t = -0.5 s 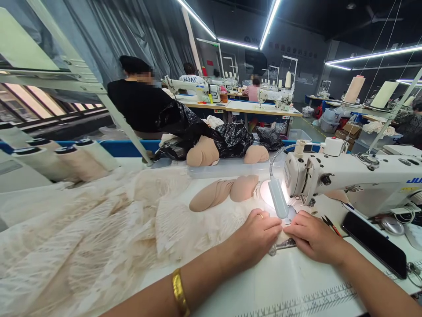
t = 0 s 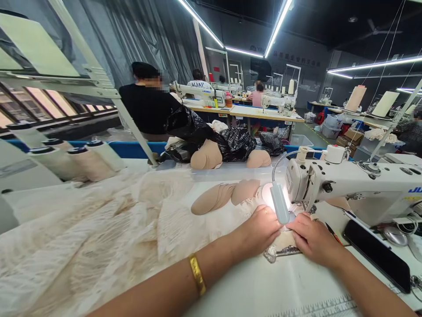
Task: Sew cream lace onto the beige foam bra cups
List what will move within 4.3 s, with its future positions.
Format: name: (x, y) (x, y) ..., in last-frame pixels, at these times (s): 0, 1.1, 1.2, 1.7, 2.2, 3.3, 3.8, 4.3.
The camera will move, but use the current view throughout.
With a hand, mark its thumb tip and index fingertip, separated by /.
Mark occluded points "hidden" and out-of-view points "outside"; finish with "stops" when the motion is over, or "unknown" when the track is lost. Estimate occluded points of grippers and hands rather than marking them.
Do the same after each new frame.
beige foam bra cup covered with lace: (282, 229) (262, 250) (262, 261) (270, 289) (275, 295) (280, 282) (276, 274) (280, 248)
left hand: (278, 230)/(279, 234) (279, 302)/(282, 294) (262, 278)/(270, 281) (258, 275)/(264, 253) (279, 291)/(277, 254) (268, 255)/(275, 253) (273, 259)/(283, 254) (268, 273)/(271, 284)
right hand: (297, 232)/(287, 234) (275, 248)/(279, 224) (273, 267)/(280, 232) (293, 298)/(303, 252) (299, 279)/(302, 256) (291, 285)/(300, 240) (287, 306)/(295, 240) unknown

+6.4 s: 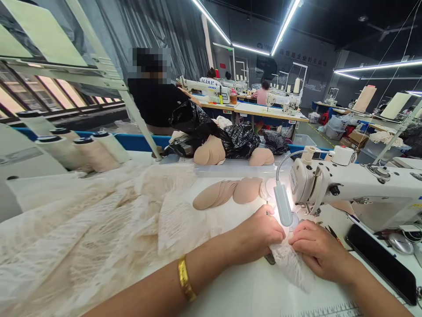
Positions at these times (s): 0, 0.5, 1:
beige foam bra cup covered with lace: (288, 245) (292, 233) (294, 230)
right hand: (300, 244)/(295, 256) (306, 231)/(296, 232) (311, 226)/(299, 223)

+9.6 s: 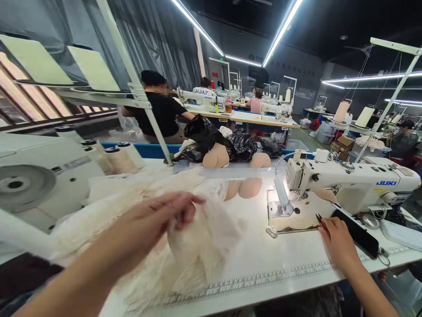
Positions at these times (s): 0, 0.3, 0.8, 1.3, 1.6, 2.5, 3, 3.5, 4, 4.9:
orange thread snips: (322, 224) (318, 225) (276, 257) (263, 245) (268, 241) (265, 243) (278, 235) (301, 231) (320, 229) (320, 229)
bunch of cream lace panels: (180, 247) (182, 252) (184, 262) (184, 260) (182, 257) (185, 259) (187, 259) (156, 214) (162, 208) (162, 208)
single cream lace panel: hidden hidden (268, 285) (268, 285) (268, 285) (268, 285) (268, 285) (268, 285) (275, 254) (285, 261)
right hand: (322, 227)/(322, 223) (321, 227)/(317, 228) (275, 264)/(272, 259) (268, 246)/(266, 249) (270, 241)/(268, 245) (267, 246)/(268, 253) (279, 241)/(282, 244) (298, 231)/(299, 227) (279, 256)/(283, 268) (279, 243)/(281, 238)

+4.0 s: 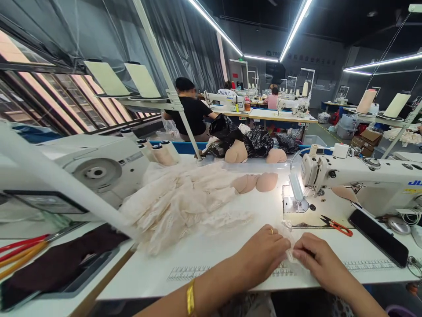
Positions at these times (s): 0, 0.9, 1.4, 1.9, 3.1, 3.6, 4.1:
single cream lace panel: (288, 247) (295, 256) (288, 255) (270, 243) (271, 269) (271, 198) (289, 203)
beige foam bra cup: (266, 182) (266, 182) (266, 182) (265, 182) (265, 261) (273, 211) (288, 217)
left hand: (284, 260)/(284, 262) (288, 238)/(287, 234) (278, 232)/(268, 242) (267, 193)/(265, 187) (286, 266)/(293, 236) (271, 227)/(265, 228) (283, 220)/(281, 229)
right hand: (293, 248)/(297, 260) (293, 236)/(295, 232) (298, 233)/(293, 240) (289, 218)/(294, 230) (289, 242)/(287, 245) (294, 215)/(284, 218) (305, 222)/(295, 226)

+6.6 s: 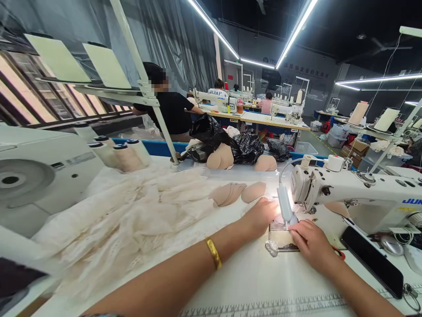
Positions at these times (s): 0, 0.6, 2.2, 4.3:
single cream lace panel: (282, 218) (271, 266) (294, 295) (286, 250)
beige foam bra cup: (282, 220) (274, 266) (292, 274) (287, 239)
left hand: (272, 217)/(275, 226) (280, 277)/(284, 256) (273, 307)/(281, 311) (273, 239)/(276, 242)
right hand: (293, 230)/(287, 232) (287, 275)/(280, 254) unknown

